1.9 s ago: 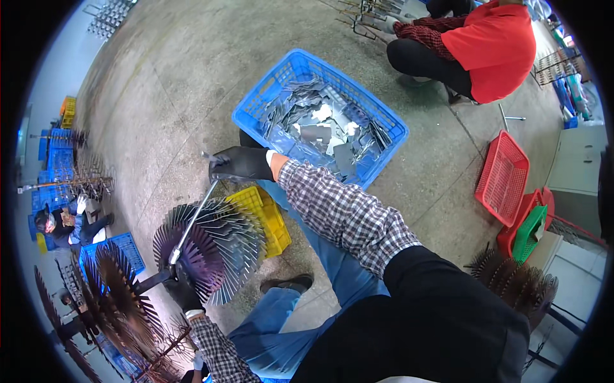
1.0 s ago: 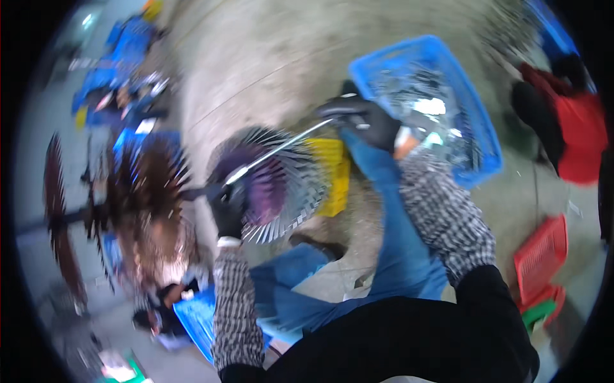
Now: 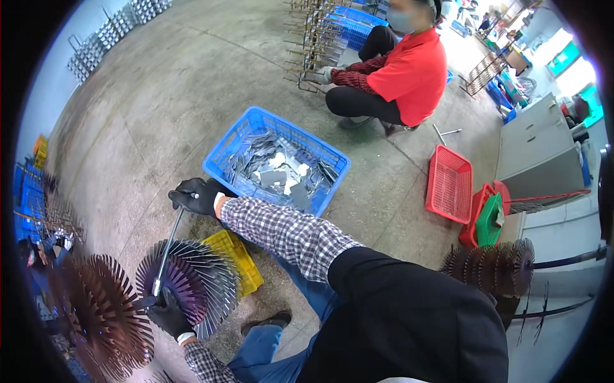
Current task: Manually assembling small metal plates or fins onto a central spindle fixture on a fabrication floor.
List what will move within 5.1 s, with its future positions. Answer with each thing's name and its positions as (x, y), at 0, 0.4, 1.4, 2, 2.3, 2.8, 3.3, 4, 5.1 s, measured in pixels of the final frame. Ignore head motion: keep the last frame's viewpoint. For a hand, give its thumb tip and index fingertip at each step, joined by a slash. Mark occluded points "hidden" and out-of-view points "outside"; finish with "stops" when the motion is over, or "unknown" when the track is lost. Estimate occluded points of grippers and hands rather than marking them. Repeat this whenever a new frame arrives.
T-handle socket wrench: (169, 242) (170, 250) (194, 213) (203, 192) (204, 182) (185, 224) (172, 263) (173, 247) (176, 243)
left hand: (167, 291)/(158, 294) (167, 293)/(157, 292) (189, 279)/(182, 288) (183, 277)/(158, 277) (178, 280)/(161, 278) (187, 276)/(178, 276) (181, 290)/(166, 298) (176, 286)/(155, 290) (179, 287)/(162, 298)
right hand: (174, 198)/(179, 209) (175, 201)/(184, 206) (194, 184)/(189, 182) (190, 165)/(193, 181) (192, 162)/(197, 177) (211, 154)/(211, 155) (182, 202)/(187, 210) (181, 185)/(187, 202) (181, 189)/(193, 198)

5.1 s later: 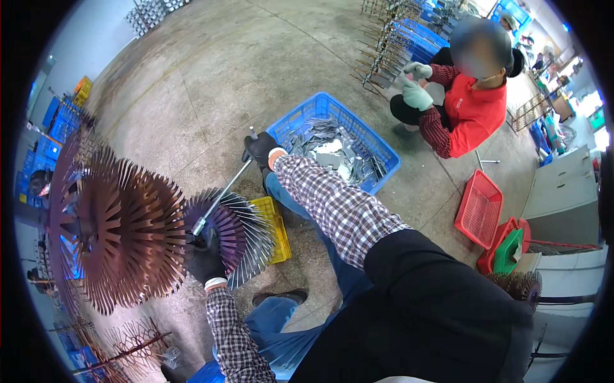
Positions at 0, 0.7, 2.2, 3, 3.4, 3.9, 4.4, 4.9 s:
T-handle socket wrench: (224, 191) (241, 181) (227, 181) (195, 165) (140, 171) (125, 162) (187, 112) (156, 140)
left hand: (216, 232)/(193, 240) (225, 235)/(214, 239) (158, 258)/(144, 242) (149, 264)/(139, 250) (154, 256)/(146, 242) (159, 252)/(149, 240) (235, 186)/(227, 177) (265, 179)/(259, 168)
right hand: (246, 142)/(254, 154) (265, 155)/(265, 157) (272, 143)/(271, 155) (264, 145)/(248, 154) (234, 129)/(223, 133) (255, 153)/(243, 153) (241, 104)/(232, 107) (167, 108)/(171, 122)

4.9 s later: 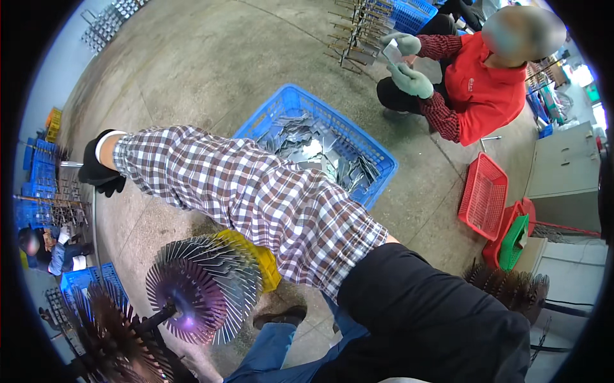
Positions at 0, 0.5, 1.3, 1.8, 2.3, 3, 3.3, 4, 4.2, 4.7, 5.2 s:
T-handle socket wrench: (94, 225) (93, 240) (100, 229) (115, 229) (103, 234) (75, 238) (91, 246) (141, 236) (148, 263) (170, 268) (177, 268)
copper-colored slotted disc: (129, 330) (129, 330) (129, 330) (129, 330) (141, 330) (134, 335) (139, 337) (157, 315) (160, 308) (169, 297) (170, 290)
left hand: (223, 236)/(214, 221) (191, 311)/(183, 300) (209, 341)/(195, 330) (184, 355)/(165, 355) (174, 362)/(151, 356) (173, 369)/(165, 364) (174, 371)/(163, 367) (179, 361)/(168, 357) (183, 351)/(171, 347) (178, 330)/(160, 326) (185, 323)/(163, 319)
right hand: (92, 182)/(103, 194) (87, 184)/(101, 190) (92, 175)/(106, 185) (103, 178)/(111, 176) (137, 199)/(140, 196) (261, 210)/(256, 217) (240, 238)/(233, 242) (174, 172)/(167, 165) (163, 193)/(149, 193) (205, 223)/(189, 219) (213, 226)/(197, 221)

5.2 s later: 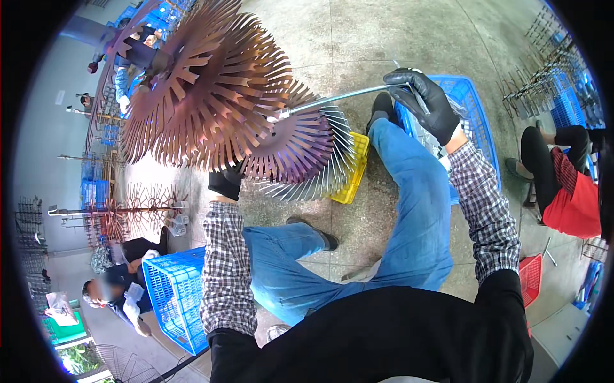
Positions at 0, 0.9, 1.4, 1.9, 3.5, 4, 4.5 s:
copper-colored slotted disc: (264, 129) (265, 135) (270, 139) (274, 144) (278, 152) (271, 137) (263, 133)
left hand: (245, 164)/(233, 144) (243, 165)/(237, 149) (237, 159)/(235, 151) (235, 188)/(230, 182) (244, 187)/(230, 177) (242, 165)/(235, 157) (240, 163)/(229, 147)
right hand: (399, 95)/(392, 83) (401, 97)/(391, 82) (404, 101)/(394, 87) (401, 98)/(392, 83) (405, 88)/(392, 77) (398, 80)/(392, 81) (381, 64)/(385, 85)

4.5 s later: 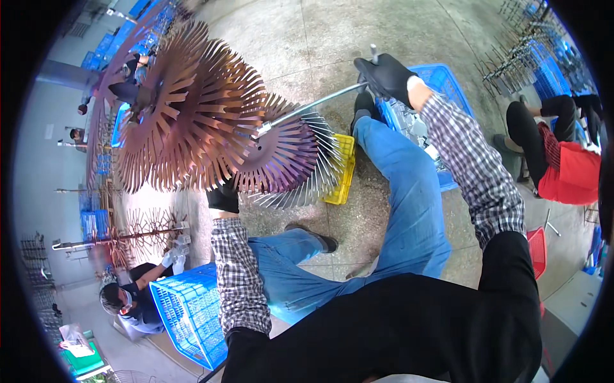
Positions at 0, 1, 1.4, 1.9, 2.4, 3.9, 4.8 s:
copper-colored slotted disc: (257, 146) (265, 144) (265, 144) (265, 144) (265, 144) (265, 144) (288, 136)
small shiny metal plate: hidden hidden (421, 134) (424, 155) (353, 203) (334, 146) (327, 144)
left hand: (239, 176)/(226, 161) (213, 176)/(217, 164) (223, 184)/(217, 177) (270, 221)/(280, 211) (340, 222)/(346, 214) (267, 217)/(267, 202) (302, 173)/(293, 146)
right hand: (360, 68)/(367, 88) (445, 122)/(446, 115) (429, 142)/(437, 137) (436, 178)/(432, 174) (377, 219)/(380, 216) (335, 156)/(340, 152) (330, 160)/(328, 149)

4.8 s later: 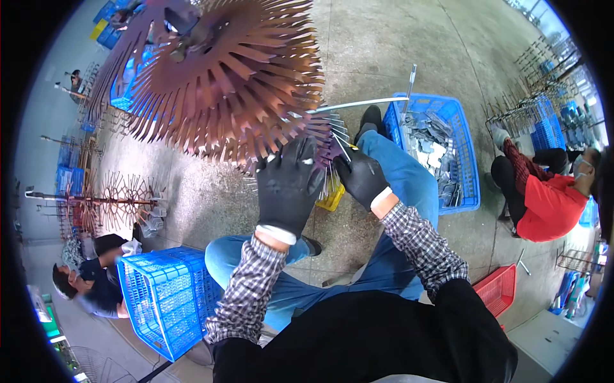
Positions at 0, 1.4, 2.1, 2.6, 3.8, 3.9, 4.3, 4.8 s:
T-handle socket wrench: (357, 103) (357, 103) (340, 104) (343, 105) (333, 102) (333, 102) (340, 104) (344, 104)
copper-colored slotted disc: (302, 129) (248, 138) stops
left hand: (316, 170)/(315, 140) (226, 164)/(232, 151) (228, 160)/(236, 149) (227, 164)/(236, 152) (231, 156)/(240, 146) (231, 157)/(240, 147) stops
right hand: (341, 163)/(340, 151) (432, 174)/(438, 175) (394, 86)/(386, 89) (399, 89)/(389, 87) (395, 94)/(388, 90) (396, 93)/(389, 88) (400, 102)/(391, 90) (404, 103)/(395, 90)

